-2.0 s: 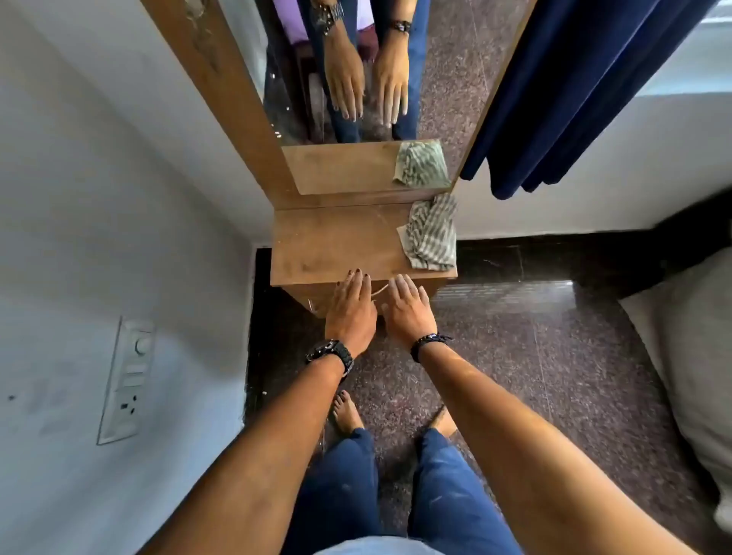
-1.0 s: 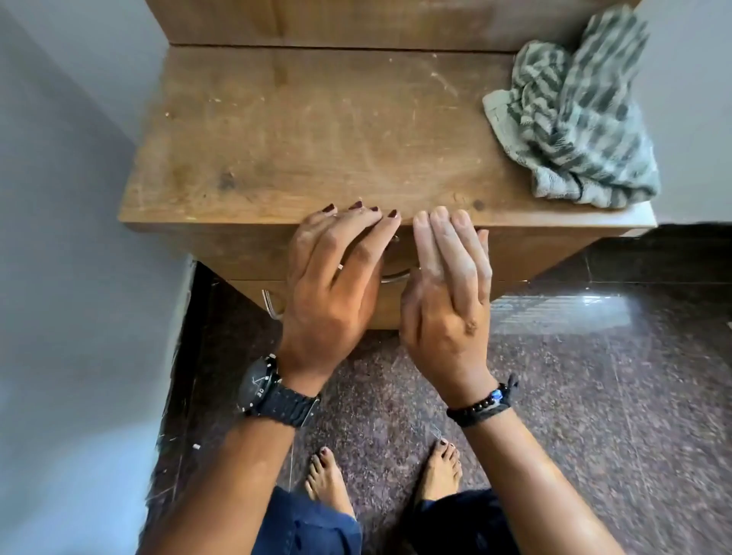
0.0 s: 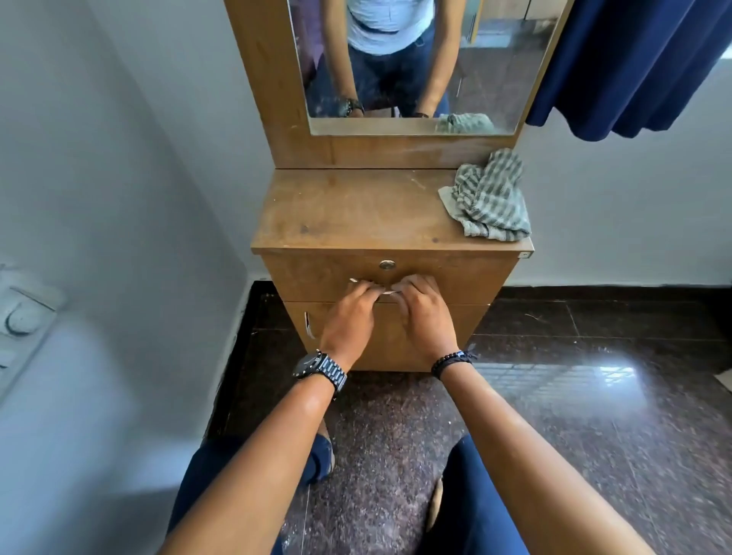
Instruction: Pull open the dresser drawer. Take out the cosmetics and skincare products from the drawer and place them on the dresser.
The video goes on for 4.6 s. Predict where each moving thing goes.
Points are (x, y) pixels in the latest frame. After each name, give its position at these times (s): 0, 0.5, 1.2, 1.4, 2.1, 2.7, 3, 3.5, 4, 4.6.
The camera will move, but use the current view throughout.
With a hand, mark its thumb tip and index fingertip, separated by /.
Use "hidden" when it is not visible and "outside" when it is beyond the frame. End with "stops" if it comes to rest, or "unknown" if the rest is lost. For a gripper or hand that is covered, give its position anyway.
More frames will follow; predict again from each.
wooden dresser drawer: (387, 278) (389, 292) (388, 339) (385, 346) (389, 363) stops
lime green cylindrical bottle: hidden (347, 390) (347, 390) (347, 390) (347, 390) (347, 390) (372, 393) (371, 395) (352, 346) (293, 169)
pink bottle with pale cap: hidden hidden (354, 361) (354, 361) (354, 361) (354, 361) (381, 362) (384, 362) (391, 311) (337, 153)
left hand: (369, 302)/(384, 287) (373, 325)/(382, 321) (391, 404)/(391, 387) (393, 398)/(399, 386) (376, 373)/(376, 367) (372, 390)/(372, 376) (369, 395)/(371, 371) (373, 407)/(368, 372) (352, 359)/(354, 333) (310, 184)/(292, 173)
right hand: (401, 294)/(398, 293) (396, 327)/(397, 325) (430, 335)/(420, 332) (422, 338)/(412, 338) (416, 415)/(415, 415) (406, 369)/(396, 363) (397, 370)/(396, 351) (402, 375)/(398, 356) (423, 326)/(420, 309) (344, 187)/(345, 178)

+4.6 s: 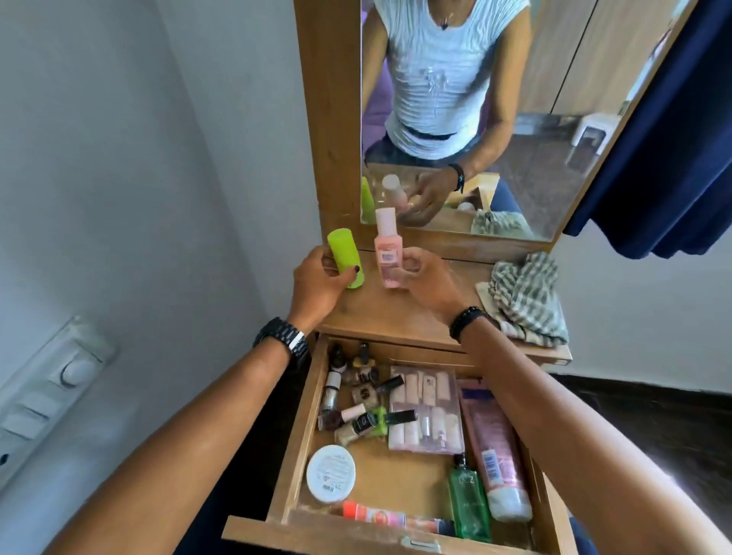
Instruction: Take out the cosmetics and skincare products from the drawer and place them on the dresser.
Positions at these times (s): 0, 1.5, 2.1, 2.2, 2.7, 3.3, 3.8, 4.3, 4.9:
lime green cylindrical bottle: (345, 257) (352, 230) stops
pink bottle with pale cap: (389, 248) (375, 224) stops
green nail polish with black cap: hidden (402, 417) (390, 399) (383, 406) (353, 372) (340, 282) (347, 256) stops
beige nail polish with black cap: hidden hidden hidden hidden (379, 391) (390, 286) (367, 257) stops
left hand: (357, 267)/(341, 255) (415, 421)/(417, 401) (401, 405)/(399, 398) (394, 396)/(390, 393) (357, 360)/(359, 347) (343, 273)/(343, 260) (344, 241)/(346, 235) (362, 304)/(354, 290) (398, 429)/(399, 412)
right hand: (388, 274)/(389, 264) (449, 417)/(444, 403) (427, 406)/(425, 395) (418, 395)/(414, 381) (398, 384)/(396, 379) (403, 265)/(393, 254) (375, 243)/(366, 241) (398, 271)/(391, 267) (454, 422)/(452, 402)

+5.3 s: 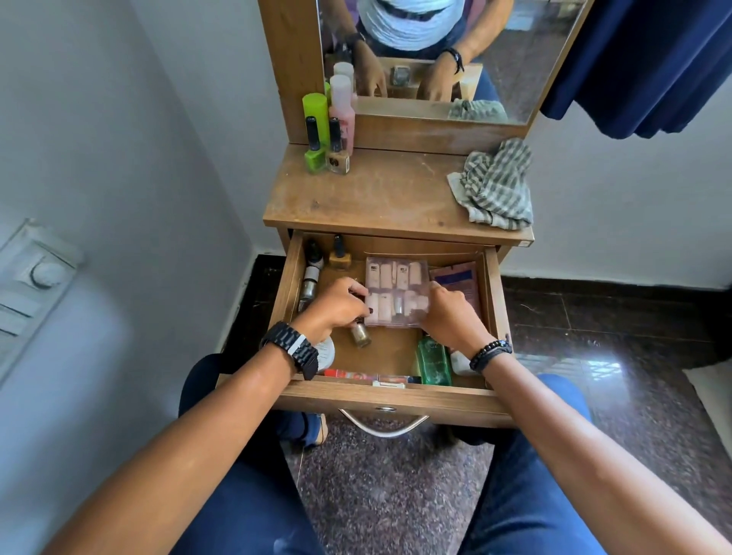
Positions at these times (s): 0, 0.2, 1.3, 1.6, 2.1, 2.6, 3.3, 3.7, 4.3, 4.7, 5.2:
clear box of artificial nails: (397, 292) (396, 290) (377, 290) (402, 234) (397, 179) (392, 169) (390, 175) stops
clear green bottle with black cap: (433, 359) (433, 359) (433, 359) (433, 359) (433, 359) (433, 359) (424, 355) (418, 353) (397, 308) (387, 306) (354, 265)
large pink tube with white cap: (460, 300) (460, 300) (460, 300) (460, 300) (460, 300) (460, 300) (460, 300) (460, 300) (460, 300) (437, 337) (429, 304)
left hand: (369, 310)/(371, 294) (368, 304)/(369, 291) (346, 284)/(342, 283) (363, 231)/(362, 224) (378, 197)/(365, 178) (367, 191)/(363, 173) (395, 344)/(409, 340) (398, 349)/(408, 327) (406, 322)/(404, 301) (398, 317)/(386, 296) (363, 269)/(356, 254)
right hand: (416, 309)/(424, 293) (417, 311)/(420, 297) (413, 310)/(414, 291) (441, 261)/(446, 238) (423, 201)/(428, 191) (420, 200)/(422, 188) (427, 351)/(422, 323) (414, 355)/(422, 316) (421, 289)/(426, 279) (419, 341)/(441, 301) (418, 307)/(434, 296)

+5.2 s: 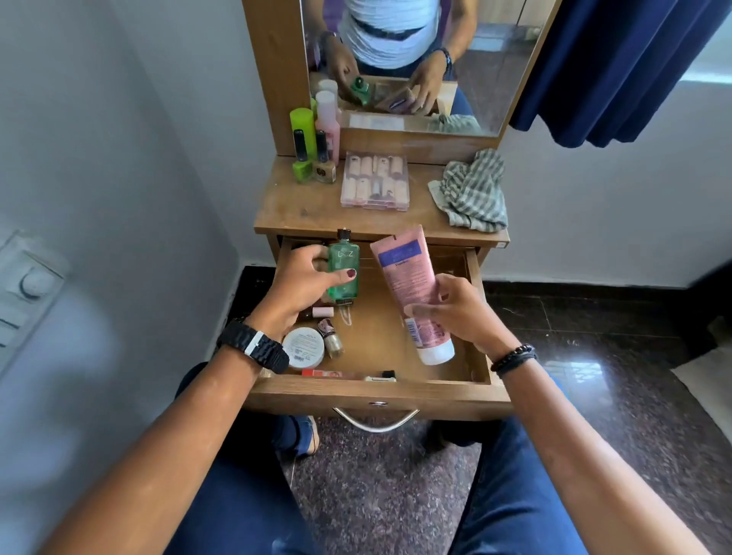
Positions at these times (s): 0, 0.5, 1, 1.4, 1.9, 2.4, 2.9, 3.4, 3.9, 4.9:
clear green bottle with black cap: (343, 268) (299, 182) (293, 168) stops
large pink tube with white cap: (414, 294) (395, 162) (403, 148) (398, 146) (394, 147) (399, 155) stops
rose glitter nail polish with patterned cap: (336, 299) (336, 299) (336, 299) (336, 299) (336, 299) (336, 299) (336, 299) (338, 297) (312, 265) (291, 192)
dark nail polish with pink cap: (317, 311) (317, 311) (317, 311) (317, 311) (317, 311) (317, 311) (317, 311) (317, 311) (317, 311) (335, 206)
left hand: (352, 272)/(344, 258) (311, 186)/(295, 174) (305, 177)/(286, 161) (326, 175)/(318, 159) (368, 173)/(367, 153) (367, 188)/(369, 171) (315, 302)/(325, 284) (323, 296)/(327, 279) (314, 274)/(310, 260) (302, 200)/(287, 187)
right hand: (404, 306)/(419, 296) (407, 168)/(400, 172) (408, 152)/(402, 157) (398, 150)/(391, 157) (404, 152)/(399, 162) (414, 166)/(407, 176) (369, 288)/(366, 293) (348, 301)/(343, 293) (342, 304)/(331, 295) (346, 189)/(343, 193)

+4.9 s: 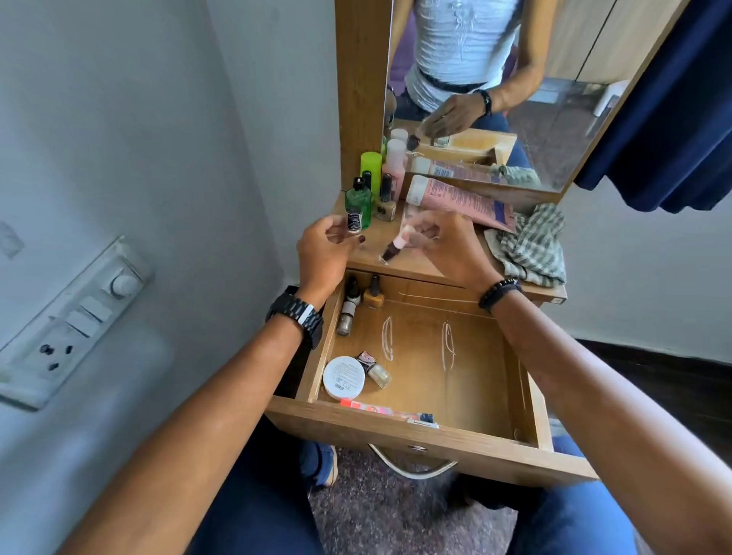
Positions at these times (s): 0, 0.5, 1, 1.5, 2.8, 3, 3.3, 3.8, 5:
rose glitter nail polish with patterned cap: (355, 228) (368, 220) stops
dark nail polish with pink cap: (396, 246) (388, 206) stops
silver nail polish with white cap: (345, 318) (345, 318) (345, 318) (345, 318) (351, 303) (354, 300) (358, 254) (353, 223) (354, 224)
pale gold nail polish with patterned cap: (374, 370) (374, 370) (374, 370) (374, 370) (372, 369) (385, 352) (404, 266) (388, 223) (386, 220)
left hand: (364, 237)/(352, 223) (373, 232)/(360, 213) (360, 247)/(348, 235) (345, 312)/(344, 300) (355, 324)/(348, 298) (360, 323)/(352, 297) (364, 270)/(352, 251) (358, 231)/(351, 218) (359, 290)/(352, 280)
right hand: (407, 231)/(404, 234) (393, 197)/(391, 202) (402, 210)/(400, 209) (357, 315)/(360, 313) (376, 376)/(374, 364) (388, 361)/(389, 360) (397, 276)/(407, 263) (384, 228)/(390, 219) (370, 294)/(374, 293)

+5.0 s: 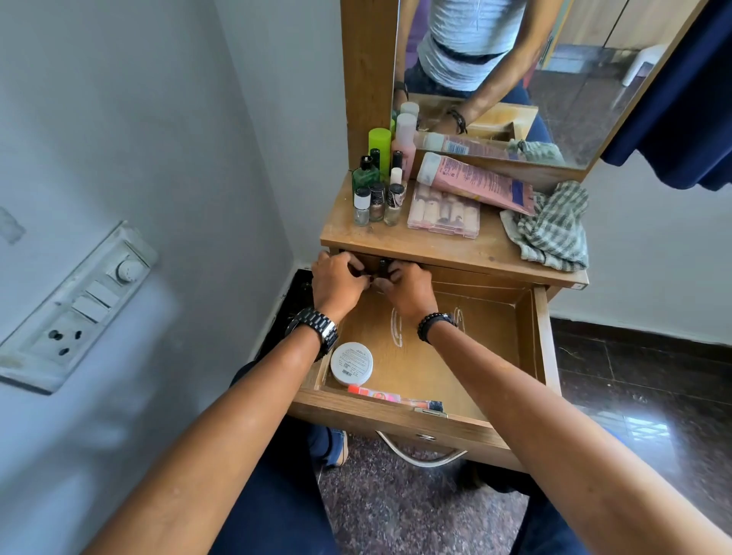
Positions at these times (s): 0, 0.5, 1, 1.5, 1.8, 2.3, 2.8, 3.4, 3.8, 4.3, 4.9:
black nail polish bottle with white label: (357, 270) (359, 281) (359, 284) (371, 221) (376, 211) stops
orange nail polish with black cap: (383, 276) (392, 294) (403, 292) (406, 222) (400, 218) stops
round white cream jar: (352, 363) (352, 363) (352, 363) (352, 363) (352, 363) (352, 363) (354, 363) (387, 314) (453, 217) (443, 208) (443, 208)
left hand: (368, 276)/(360, 265) (356, 280)/(356, 272) (368, 271)/(362, 270) (376, 207)/(370, 191) (381, 203)/(372, 183) (371, 253)/(365, 234) (345, 361)/(347, 339) (379, 313)/(386, 281) (429, 248)/(433, 219) (414, 262)/(433, 248) (379, 393)/(391, 386)
right hand: (379, 279)/(383, 279) (390, 291)/(401, 298) (404, 286)/(409, 288) (408, 213)/(410, 215) (402, 208)/(405, 208) (410, 245)/(410, 238) (367, 379)/(348, 338) (396, 336)/(392, 297) (446, 234)/(465, 213) (455, 232)/(457, 224) (431, 400)/(418, 396)

